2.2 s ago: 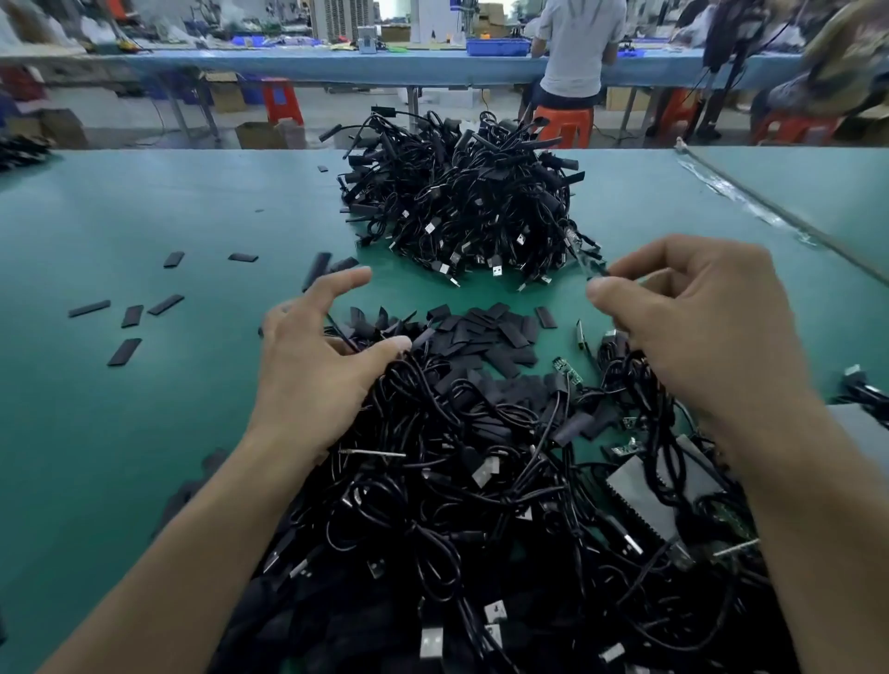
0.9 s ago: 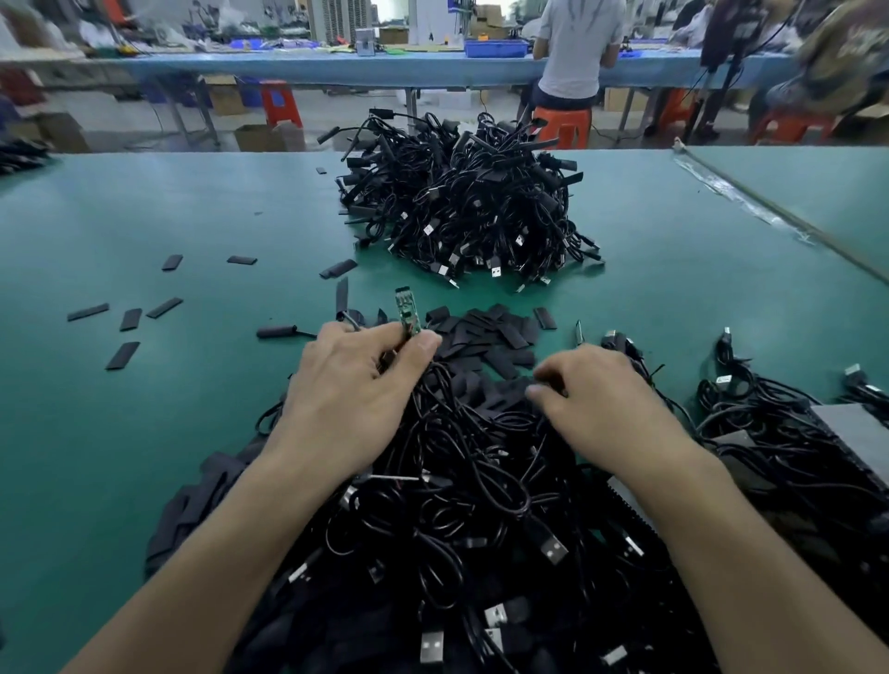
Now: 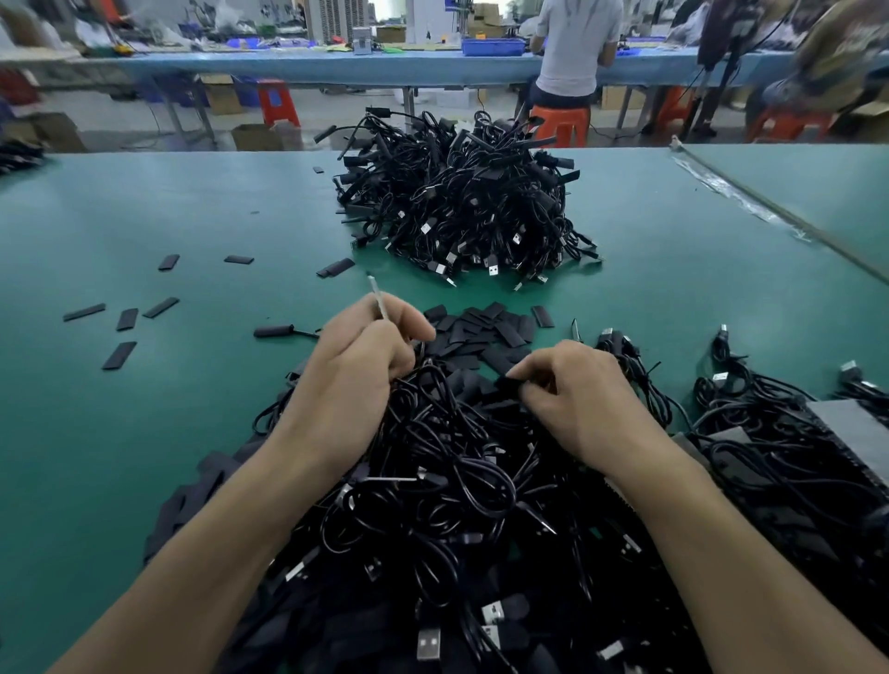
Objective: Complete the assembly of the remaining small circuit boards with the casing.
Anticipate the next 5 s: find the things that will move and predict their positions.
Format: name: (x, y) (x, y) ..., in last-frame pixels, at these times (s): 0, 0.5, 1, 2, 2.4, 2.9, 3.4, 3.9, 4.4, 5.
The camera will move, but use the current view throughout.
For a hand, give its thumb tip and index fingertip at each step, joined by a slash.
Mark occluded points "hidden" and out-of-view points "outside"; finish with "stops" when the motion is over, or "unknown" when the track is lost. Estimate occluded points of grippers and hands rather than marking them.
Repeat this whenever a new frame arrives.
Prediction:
black USB cable with small green circuit board: (447, 442) (456, 454) (459, 454) (461, 456) (457, 471) (467, 458) (470, 466) stops
flat black sleeve casing: (511, 384) (519, 331) (497, 341) (499, 358) (485, 372) (505, 345) (497, 361) (493, 365) (487, 366) (469, 346)
left hand: (396, 360)/(427, 349) (439, 325)/(478, 339) (447, 350)/(469, 310) (448, 363)/(486, 339) (451, 375)/(486, 335) (446, 342)/(450, 374) (454, 359)/(451, 394) (453, 367)/(449, 384) (449, 370)/(457, 388) (452, 366)/(456, 389)
right hand: (520, 381)/(503, 375) (512, 337)/(523, 326) (492, 358)/(491, 323) (483, 374)/(481, 347) (467, 388)/(456, 358) (492, 351)/(488, 330) (479, 369)/(472, 345) (475, 371)/(471, 347) (465, 384)/(462, 341) (482, 343)/(485, 312)

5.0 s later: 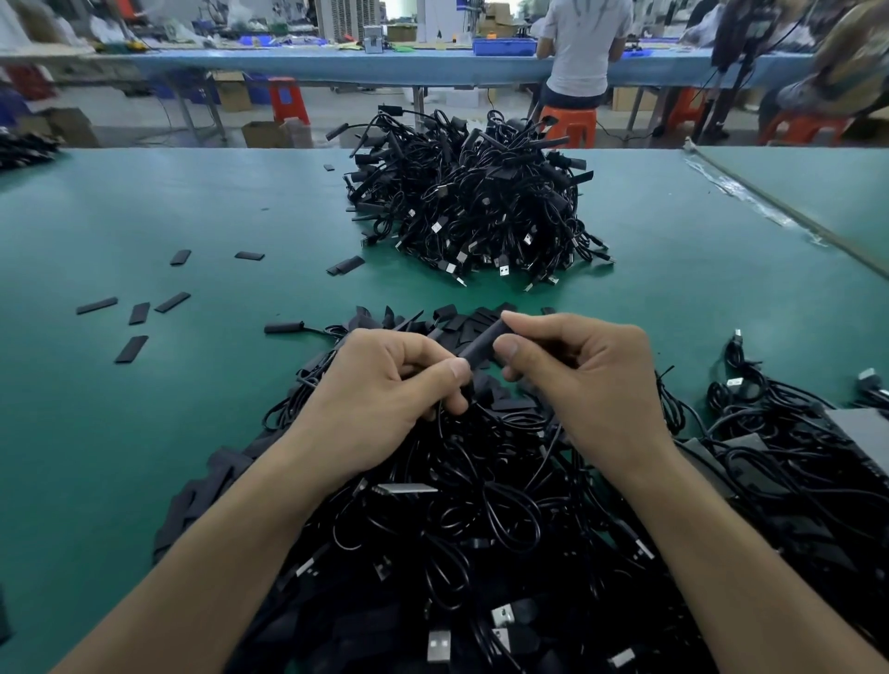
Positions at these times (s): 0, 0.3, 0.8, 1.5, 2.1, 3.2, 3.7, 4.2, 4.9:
black USB cable with small green circuit board: (481, 467) (483, 466) (422, 401) hidden hidden hidden hidden hidden hidden
black USB cable with small green circuit board: (396, 529) (396, 529) (407, 511) (602, 403) (520, 456) (512, 443) (517, 474) (518, 471) (509, 457)
left hand: (464, 365)/(468, 389) (463, 369)/(470, 375) (403, 361)/(396, 355) (432, 352)/(481, 343) (513, 394)/(484, 368) (500, 349)/(495, 363) (525, 441)/(507, 410) (508, 448)/(500, 420) (512, 376)/(492, 406)
right hand: (496, 343)/(500, 312) (510, 330)/(516, 305) (415, 494)/(410, 476) (552, 284)/(546, 297) (509, 366)/(488, 365) (499, 373)/(480, 363) (516, 411)/(501, 384) (523, 378)/(526, 399) (507, 376)/(512, 403)

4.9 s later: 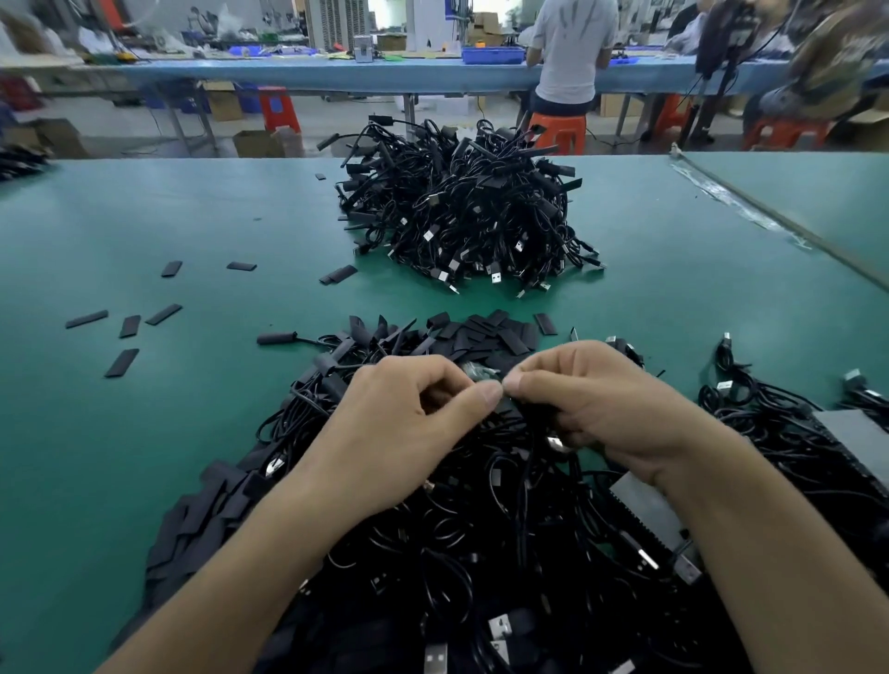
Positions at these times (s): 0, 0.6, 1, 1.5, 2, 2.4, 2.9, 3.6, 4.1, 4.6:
black USB cable with small green circuit board: (500, 466) (457, 468) (444, 472) (446, 478) (448, 481) (449, 487) (451, 491) stops
flat black sleeve casing: (531, 406) (516, 377) (508, 346) (482, 370) (522, 335) (532, 352) (523, 372) (512, 374) (511, 379) (511, 382)
left hand: (502, 385)/(482, 415) (436, 344)/(453, 362) (424, 319)/(465, 350) (459, 349)/(463, 377) (451, 348)/(474, 378) (461, 371)/(474, 373) (456, 375)/(470, 384) (458, 367)/(463, 388) (459, 379)/(459, 394) (463, 385)/(466, 397)
right hand: (497, 384)/(502, 411) (496, 362)/(486, 366) (512, 348)/(508, 331) (457, 394)/(452, 357) (495, 355)/(506, 317) (506, 375)/(504, 341) (499, 397)/(491, 358) (490, 391)/(483, 360) (489, 391)/(478, 366) (491, 396)/(479, 377)

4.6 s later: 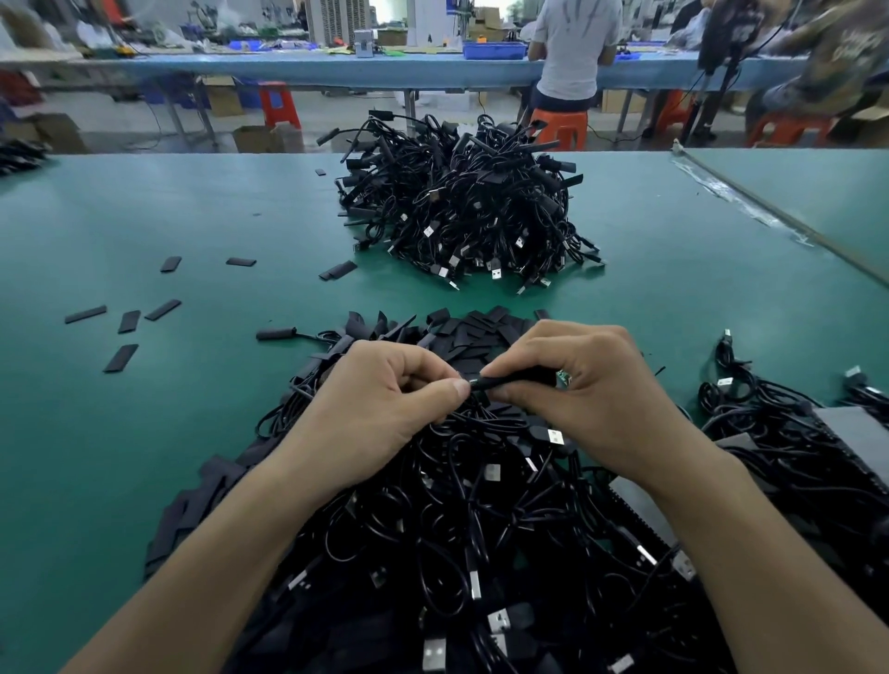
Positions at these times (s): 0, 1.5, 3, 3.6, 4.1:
flat black sleeve casing: (511, 378) (481, 350) (481, 353) (470, 365) (410, 361)
left hand: (463, 381)/(466, 393) (460, 374)/(469, 382) (461, 370)/(470, 380) (454, 364)/(458, 347) (422, 360)/(398, 337)
right hand: (491, 392)/(480, 373) (494, 352)/(500, 323) (491, 355)/(497, 329) (481, 370)/(484, 360) (507, 341)/(507, 344)

